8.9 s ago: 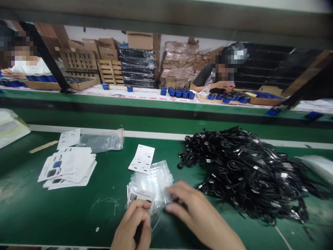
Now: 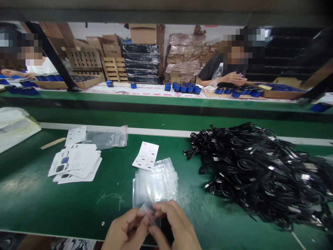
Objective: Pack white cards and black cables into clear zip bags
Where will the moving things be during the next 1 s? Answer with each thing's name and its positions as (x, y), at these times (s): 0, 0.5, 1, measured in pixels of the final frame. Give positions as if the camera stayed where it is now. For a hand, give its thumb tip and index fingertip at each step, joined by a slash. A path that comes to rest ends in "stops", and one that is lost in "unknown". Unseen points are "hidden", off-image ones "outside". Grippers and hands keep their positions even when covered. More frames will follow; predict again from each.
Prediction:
clear zip bag: (147, 215) (132, 203) (135, 198)
right hand: (158, 226)/(152, 211) (160, 218)/(153, 225) (148, 184)/(145, 162)

